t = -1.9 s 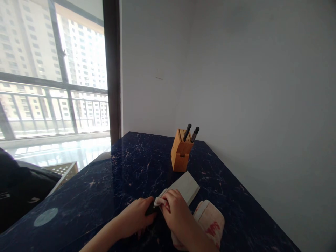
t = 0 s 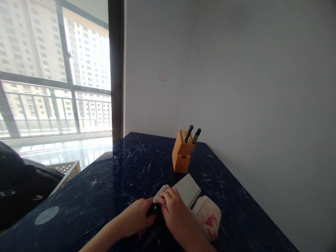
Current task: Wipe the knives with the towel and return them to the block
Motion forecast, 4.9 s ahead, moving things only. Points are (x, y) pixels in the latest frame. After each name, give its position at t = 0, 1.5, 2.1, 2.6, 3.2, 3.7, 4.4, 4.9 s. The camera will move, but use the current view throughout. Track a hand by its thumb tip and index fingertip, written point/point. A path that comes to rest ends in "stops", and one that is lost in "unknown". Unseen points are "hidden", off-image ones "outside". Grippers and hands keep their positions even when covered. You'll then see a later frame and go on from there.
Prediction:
steel cleaver with black handle: (182, 191) (175, 201) (174, 203) (182, 191) (179, 194) (175, 203) (182, 192) (179, 194)
pale towel with red pattern: (203, 218) (217, 220) (216, 213) (205, 219) (213, 223) (221, 219) (205, 217) (210, 223)
right hand: (167, 204)/(159, 202) (198, 191)/(193, 189) (189, 184)/(184, 176) (167, 204)/(162, 206) (177, 223)/(170, 221) (198, 191)/(192, 186) (166, 204)/(160, 203) (171, 217)/(166, 214)

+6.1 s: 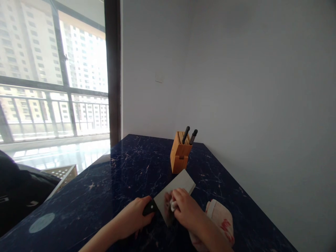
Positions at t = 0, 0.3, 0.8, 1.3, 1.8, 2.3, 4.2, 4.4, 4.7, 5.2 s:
steel cleaver with black handle: (173, 189) (165, 180) (151, 150) (152, 151) (157, 166) (166, 181) (167, 190) (166, 192) (168, 187) (167, 188)
pale towel with red pattern: (215, 225) (215, 223) (216, 223) (216, 224) (216, 223) (215, 219) (203, 212) (208, 215) (201, 213) (201, 212)
left hand: (152, 211)/(152, 211) (144, 198)/(140, 199) (145, 185)/(143, 188) (142, 180)/(141, 183) (153, 193)/(151, 188) (155, 205)/(156, 195) (155, 211)/(152, 208) (156, 213)/(151, 210) stops
right hand: (179, 207)/(173, 205) (186, 197)/(181, 194) (184, 201)/(177, 199) (185, 199)/(179, 198) (186, 196)/(181, 194) (192, 184)/(191, 184) (172, 197)/(164, 194) (178, 192)/(172, 187) (167, 203)/(161, 206) (175, 204)/(166, 194)

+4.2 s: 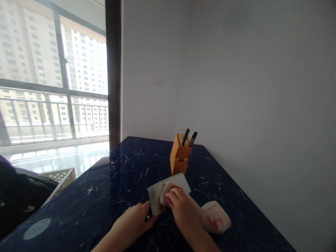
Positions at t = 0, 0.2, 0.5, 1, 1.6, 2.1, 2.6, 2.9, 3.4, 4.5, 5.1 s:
steel cleaver with black handle: (167, 193) (167, 195) (168, 190) (167, 191) (168, 190) (159, 198) (157, 201) (161, 197) (160, 199) (162, 197) (165, 194)
pale towel with red pattern: (204, 215) (208, 218) (202, 217) (202, 215) (199, 212) (196, 210) (192, 203) (198, 202) (194, 201) (197, 202) (202, 212)
right hand: (173, 200)/(164, 197) (179, 195)/(172, 190) (167, 206)/(162, 209) (176, 208)/(166, 197) (172, 208)/(159, 197) (172, 206)/(163, 188) (154, 218)/(159, 188) (171, 201)/(169, 181) (176, 209)/(167, 182) (176, 212)/(169, 189) (178, 208)/(172, 198)

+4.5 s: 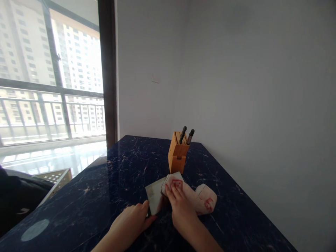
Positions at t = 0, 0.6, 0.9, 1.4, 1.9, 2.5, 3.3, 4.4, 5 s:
steel cleaver with black handle: (160, 195) (163, 192) (163, 188) (157, 199) (161, 194) (163, 193) stops
pale towel with red pattern: (194, 199) (199, 208) (193, 211) (190, 201) (197, 197) (200, 196) (204, 194) (204, 199) (205, 203)
right hand: (174, 210)/(166, 187) (176, 206)/(170, 195) (163, 212)/(158, 201) (166, 201)/(159, 183) (178, 194)/(171, 176) (181, 193)/(174, 175) (185, 190)/(178, 173) (185, 197)/(179, 178) (187, 201)/(182, 183)

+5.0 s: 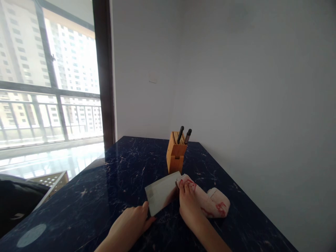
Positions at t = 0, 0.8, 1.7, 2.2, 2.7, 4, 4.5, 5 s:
steel cleaver with black handle: (163, 193) (162, 191) (156, 198) (160, 194) (162, 192) (155, 200) (172, 186) (171, 186)
pale towel with red pattern: (204, 202) (204, 204) (192, 195) (199, 196) (202, 205) (188, 198) (187, 206) (191, 211)
left hand: (152, 216)/(146, 212) (151, 215)/(146, 211) (153, 216)/(147, 213) (152, 216)/(146, 212) (151, 216)/(146, 212) (152, 216)/(147, 213) (152, 216)/(148, 211) (154, 224)/(148, 214)
right hand: (185, 200)/(180, 182) (182, 200)/(178, 185) (169, 201)/(161, 181) (179, 202)/(171, 182) (178, 208)/(174, 191) (161, 202)/(156, 182) (158, 207)/(150, 195) (163, 206)/(155, 198)

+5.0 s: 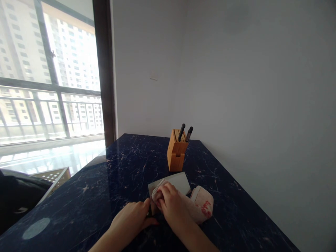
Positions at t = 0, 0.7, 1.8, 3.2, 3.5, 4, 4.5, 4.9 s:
steel cleaver with black handle: (172, 183) (171, 185) (174, 187) (166, 193) (167, 193) (172, 188) (172, 187) (177, 189)
pale towel with red pattern: (192, 209) (192, 210) (195, 214) (204, 213) (208, 215) (203, 224) (203, 227) (200, 226)
left hand: (155, 220)/(149, 210) (156, 219)/(150, 208) (157, 220)/(152, 207) (159, 217)/(150, 209) (159, 217)/(150, 209) (156, 220)/(151, 206) (155, 219)/(152, 203) (157, 222)/(152, 206)
right hand: (164, 203)/(156, 195) (162, 206)/(155, 196) (163, 200)/(157, 196) (172, 192)/(166, 185) (181, 193)/(174, 188) (164, 206)/(157, 203) (164, 207)/(158, 203) (164, 196)/(160, 193)

